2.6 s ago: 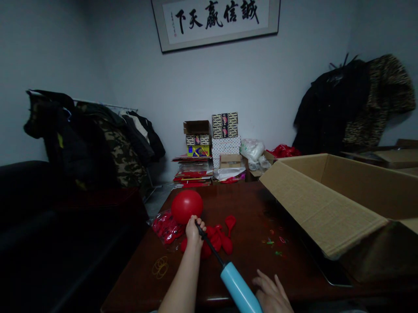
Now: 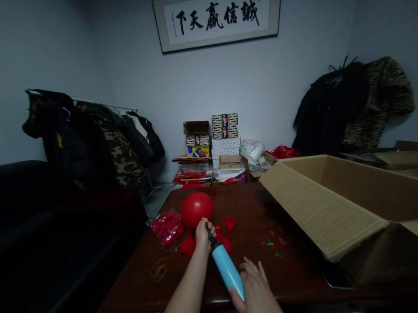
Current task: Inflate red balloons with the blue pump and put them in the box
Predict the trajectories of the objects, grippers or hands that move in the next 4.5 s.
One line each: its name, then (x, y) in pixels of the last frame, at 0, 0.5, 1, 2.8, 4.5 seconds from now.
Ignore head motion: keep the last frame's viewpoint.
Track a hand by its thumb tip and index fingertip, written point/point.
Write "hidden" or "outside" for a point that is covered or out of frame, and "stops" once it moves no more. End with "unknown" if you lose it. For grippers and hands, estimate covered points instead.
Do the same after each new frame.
inflated red balloon: (197, 210) (195, 210) (190, 207) (190, 193) (187, 204)
blue hand pump: (227, 269) (239, 294) (240, 287) (241, 283) (245, 291)
left hand: (206, 217)/(206, 222) (198, 213)/(198, 217) (198, 209)/(198, 214) (201, 205)/(202, 211) (198, 210)/(198, 215)

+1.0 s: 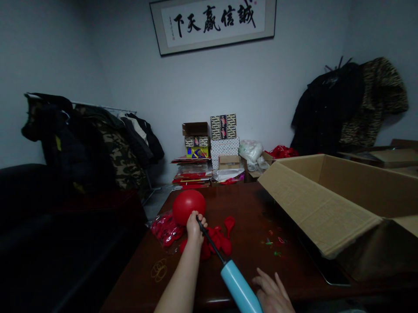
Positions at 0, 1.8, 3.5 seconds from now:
inflated red balloon: (189, 207) (189, 193) (186, 204)

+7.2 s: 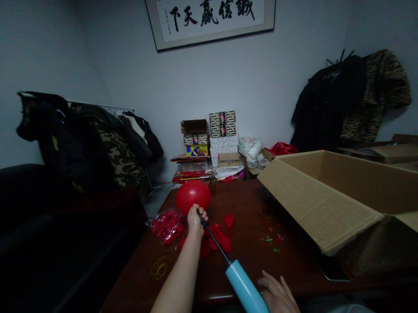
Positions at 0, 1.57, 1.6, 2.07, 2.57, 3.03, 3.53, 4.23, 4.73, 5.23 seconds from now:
inflated red balloon: (193, 197) (190, 198) (190, 197) (192, 192) (198, 189) (195, 198) (182, 196) (193, 195) (202, 195) (179, 204)
blue hand pump: (244, 286) (246, 292) (246, 292) (240, 280) (228, 258) (236, 274) (244, 287) (226, 256) (230, 265) (244, 283)
left hand: (198, 204)/(199, 208) (199, 206)/(200, 212) (199, 205)/(200, 212) (200, 204)/(202, 211) (206, 207)/(207, 213) (201, 205)/(203, 210) (194, 206)/(195, 210) (204, 205)/(205, 212) (203, 205)/(205, 212) (190, 206)/(192, 211)

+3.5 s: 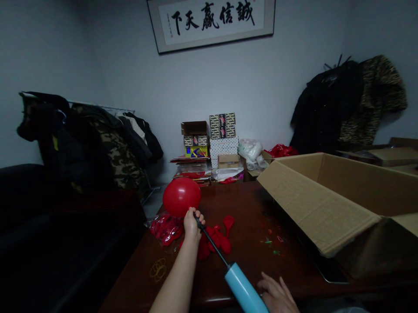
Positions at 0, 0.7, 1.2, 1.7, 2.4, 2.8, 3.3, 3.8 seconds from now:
inflated red balloon: (182, 197) (193, 196) (201, 196) (178, 205) (187, 201) (204, 200) (194, 205) (188, 202)
blue hand pump: (243, 289) (225, 257) (229, 267) (243, 284) (224, 257) (222, 263) (241, 294) (241, 288)
left hand: (194, 207)/(194, 211) (203, 206)/(205, 213) (203, 206)/(204, 213) (190, 207)/(192, 212) (199, 208)/(200, 214) (203, 212)/(204, 219) (198, 209)/(200, 215) (197, 209)/(198, 214)
right hand: (261, 303)/(257, 308) (230, 271)/(233, 262) (235, 285)/(237, 273) (256, 312)/(258, 301) (230, 270)/(233, 260) (228, 277)/(230, 270) unknown

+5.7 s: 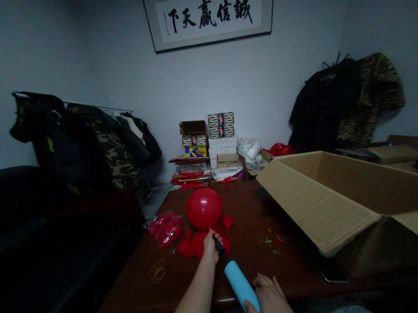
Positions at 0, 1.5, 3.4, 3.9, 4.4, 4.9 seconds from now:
blue hand pump: (240, 283) (249, 286) (247, 285) (229, 263) (247, 290) (244, 278)
left hand: (213, 227)/(214, 233) (207, 221)/(208, 225) (207, 220)/(208, 224) (209, 222)/(210, 227) stops
right hand: (246, 298)/(249, 287) (259, 308)/(263, 299) (258, 309)/(262, 300) (234, 273)/(239, 264) unknown

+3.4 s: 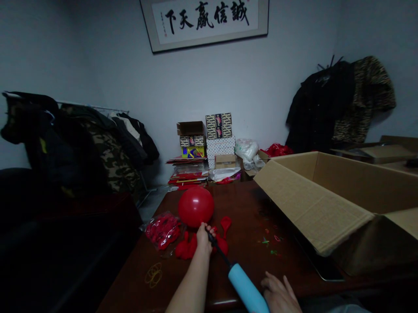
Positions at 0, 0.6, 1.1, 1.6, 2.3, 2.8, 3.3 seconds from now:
blue hand pump: (245, 287) (226, 265) (245, 292) (242, 280) (232, 265) (236, 273) (240, 281)
right hand: (255, 311)/(259, 302) (231, 276)/(236, 266) unknown

